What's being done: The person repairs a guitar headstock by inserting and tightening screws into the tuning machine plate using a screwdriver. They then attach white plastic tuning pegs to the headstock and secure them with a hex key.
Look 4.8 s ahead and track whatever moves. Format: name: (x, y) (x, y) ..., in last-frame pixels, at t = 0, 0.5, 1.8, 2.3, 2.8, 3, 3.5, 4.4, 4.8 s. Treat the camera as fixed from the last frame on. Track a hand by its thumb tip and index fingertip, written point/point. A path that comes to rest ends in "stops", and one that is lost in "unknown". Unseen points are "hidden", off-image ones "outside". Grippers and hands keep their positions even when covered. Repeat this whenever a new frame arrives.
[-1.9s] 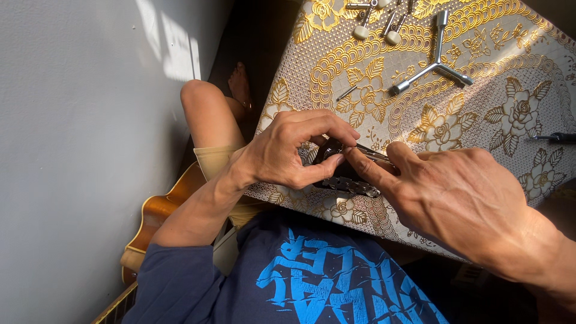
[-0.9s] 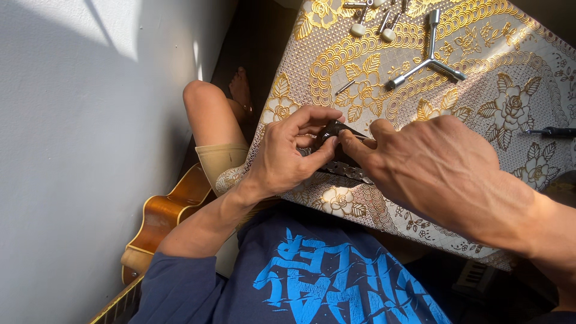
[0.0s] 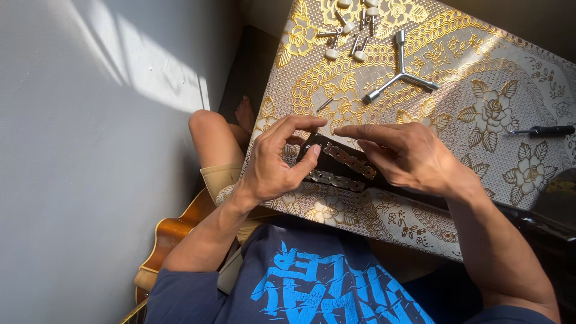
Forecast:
screwdriver with clear and red handle: (357, 142) (370, 139) (390, 149) (416, 177) (436, 171) (437, 172) (423, 175) hidden hidden
metal tuning machine plate: (347, 159) (391, 203) stops
tiny metal screw: hidden (348, 130) (368, 135) (336, 115) hidden hidden hidden (379, 209) (382, 212)
left hand: (317, 148)/(324, 124) (343, 133)/(345, 127) (360, 135)/(367, 127) (330, 120)/(334, 113) (344, 122)/(358, 125) (343, 119)/(351, 127) (351, 103)/(350, 101) (366, 204)/(374, 192) (371, 207)/(381, 195)
right hand: (364, 147)/(340, 131) (374, 141)/(350, 128) (394, 150)/(372, 132) (406, 196)/(414, 166) (429, 189)/(436, 162) (446, 188)/(444, 164) (426, 186)/(423, 164) (406, 225)/(384, 211) (407, 229)/(383, 212)

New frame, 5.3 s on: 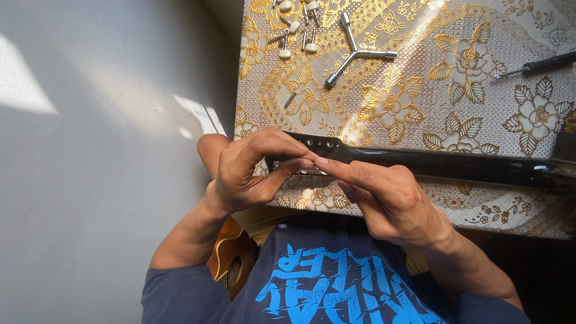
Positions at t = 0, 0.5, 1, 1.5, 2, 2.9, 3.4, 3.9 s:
screwdriver with clear and red handle: hidden hidden (413, 164) (404, 163) (368, 152) (307, 134) (299, 133) hidden
metal tuning machine plate: (369, 179) (369, 179) (356, 178) (365, 189) (304, 143) (294, 135) (286, 136) (264, 137)
left hand: (308, 164)/(301, 150) (341, 166)/(336, 156) (343, 188)/(351, 181) (351, 199)/(344, 192) (291, 148)/(286, 135) (278, 142)/(275, 127) stops
right hand: (344, 186)/(324, 161) (372, 169)/(360, 146) (411, 168)/(405, 146) (405, 168)/(396, 146) (386, 158)/(360, 139) (317, 146)/(276, 130) (314, 144)/(276, 129) (285, 136)/(276, 116)

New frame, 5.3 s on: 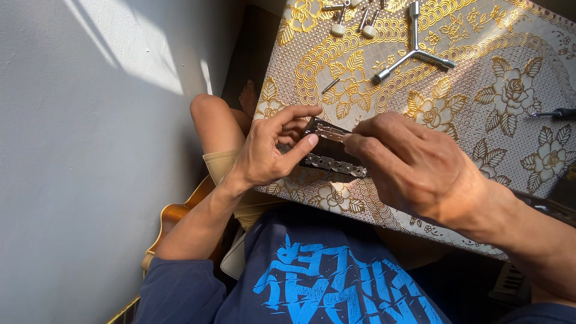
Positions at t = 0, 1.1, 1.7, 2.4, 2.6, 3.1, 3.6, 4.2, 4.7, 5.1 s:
screwdriver with clear and red handle: (340, 136) (353, 141) (353, 139) (351, 146) (391, 142) (474, 128) (480, 147) (491, 156) (477, 165) (414, 193)
metal tuning machine plate: (333, 134) (335, 136) (335, 137) (336, 137) (345, 137) (353, 139) stops
left hand: (315, 140)/(320, 112) (317, 132)/(307, 143) (316, 133)/(308, 142) (315, 133)/(310, 141) (317, 132)/(310, 139) (321, 133)/(314, 133) (362, 14)/(362, 8) outside (379, 85)/(388, 61) (391, 174)/(392, 168)
right hand: (367, 135)/(350, 140) (354, 150)/(371, 135) (347, 149)/(393, 141) (324, 155)/(391, 164) (400, 138)/(426, 162) (455, 141)/(485, 130) (465, 153)/(480, 141) (476, 161)/(494, 150) (471, 178)/(476, 151) (426, 215)/(430, 197)

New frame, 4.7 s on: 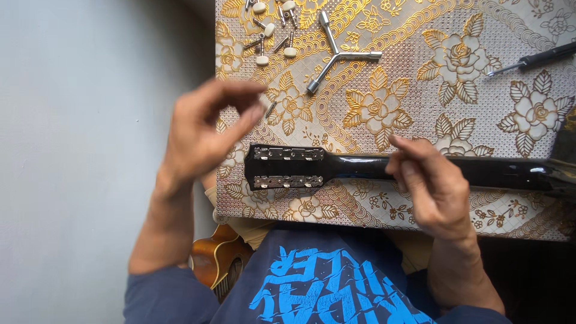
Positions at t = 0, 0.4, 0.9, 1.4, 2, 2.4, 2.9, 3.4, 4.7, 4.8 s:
screwdriver with clear and red handle: (402, 151) (317, 198) (319, 194) (350, 178) (380, 162) (357, 161) (341, 156) (339, 156) hidden hidden
metal tuning machine plate: (288, 154) (288, 154) (288, 154) (288, 154) (315, 151) (314, 154) (308, 156) (308, 157) hidden hidden
tiny metal screw: hidden (299, 188) (315, 193) (325, 187) hidden hidden hidden hidden hidden hidden
left hand: (261, 112)/(262, 90) (292, 186)/(292, 180) (311, 190)/(314, 188) (324, 194)/(320, 183) (312, 154)/(313, 143) (310, 156)/(312, 147) (306, 160)/(305, 149) (305, 161)/(305, 152) (319, 160)/(299, 157) (321, 160)/(304, 154)
right hand: (404, 165)/(394, 139) (339, 216)/(325, 199) (356, 211)/(327, 199) (360, 201)/(334, 186) (399, 181)/(356, 151) (363, 174)/(334, 151) (349, 163)/(323, 149) (347, 167)/(322, 152) (325, 153)/(336, 160) (323, 161)/(339, 152)

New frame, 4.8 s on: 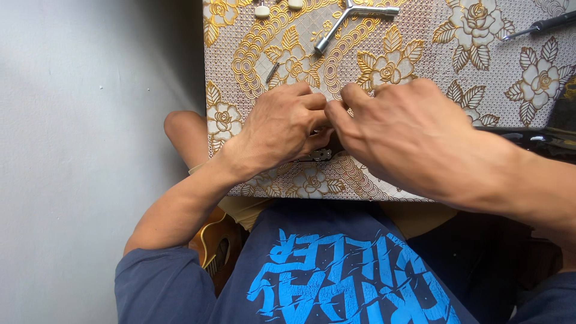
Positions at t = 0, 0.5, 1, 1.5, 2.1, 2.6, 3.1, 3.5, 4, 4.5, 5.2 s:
screwdriver with clear and red handle: hidden (354, 126) (349, 122) (364, 128) (368, 128) (369, 129) (366, 130) (368, 129) (427, 111) (449, 120) (441, 104)
metal tuning machine plate: hidden (314, 125) (313, 123) (306, 123) (302, 122) (300, 123) (301, 121) (303, 122) (307, 125) stops
left hand: (332, 130)/(314, 123) (323, 133)/(323, 115) (320, 130)/(315, 120) (315, 130)/(311, 120) (306, 132)/(309, 120) (305, 134)/(310, 112) (296, 133)/(304, 113) (297, 134)/(305, 114) (274, 48)/(270, 47) outside outside
right hand: (343, 129)/(359, 119) (373, 131)/(365, 137) (358, 133)/(370, 130) (378, 130)/(391, 128) (378, 127)/(389, 122) (355, 138)/(395, 131) (377, 127)/(391, 132) (360, 132)/(399, 133) (419, 118)/(442, 112) (452, 124)/(454, 110) (443, 109)/(439, 90)

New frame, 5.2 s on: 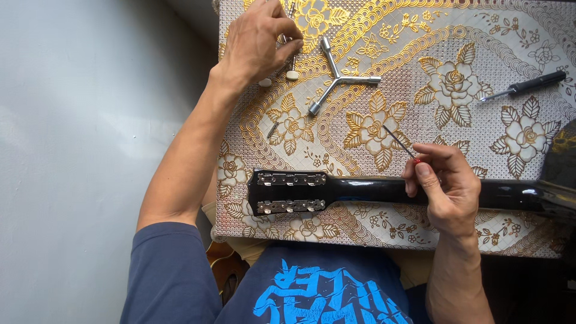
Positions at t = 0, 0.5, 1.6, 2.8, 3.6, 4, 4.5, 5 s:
screwdriver with clear and red handle: (419, 162) (423, 162) (297, 227) (325, 209) (284, 184) (281, 185) (292, 184) (294, 188)
tiny metal screw: hidden hidden (264, 217) (285, 186) hidden hidden hidden hidden
left hand: (301, 44)/(295, 41) (293, 37)/(287, 48) (256, 215)/(257, 214) (284, 188)/(281, 181) (282, 180)/(276, 177) (279, 182)/(275, 176) stops
right hand: (420, 166)/(416, 149) (424, 168)/(416, 147) (320, 240)/(303, 227) (323, 218)/(325, 212) (287, 187)/(306, 188) (288, 191)/(304, 191) (292, 192)/(310, 169) (278, 196)/(332, 195)

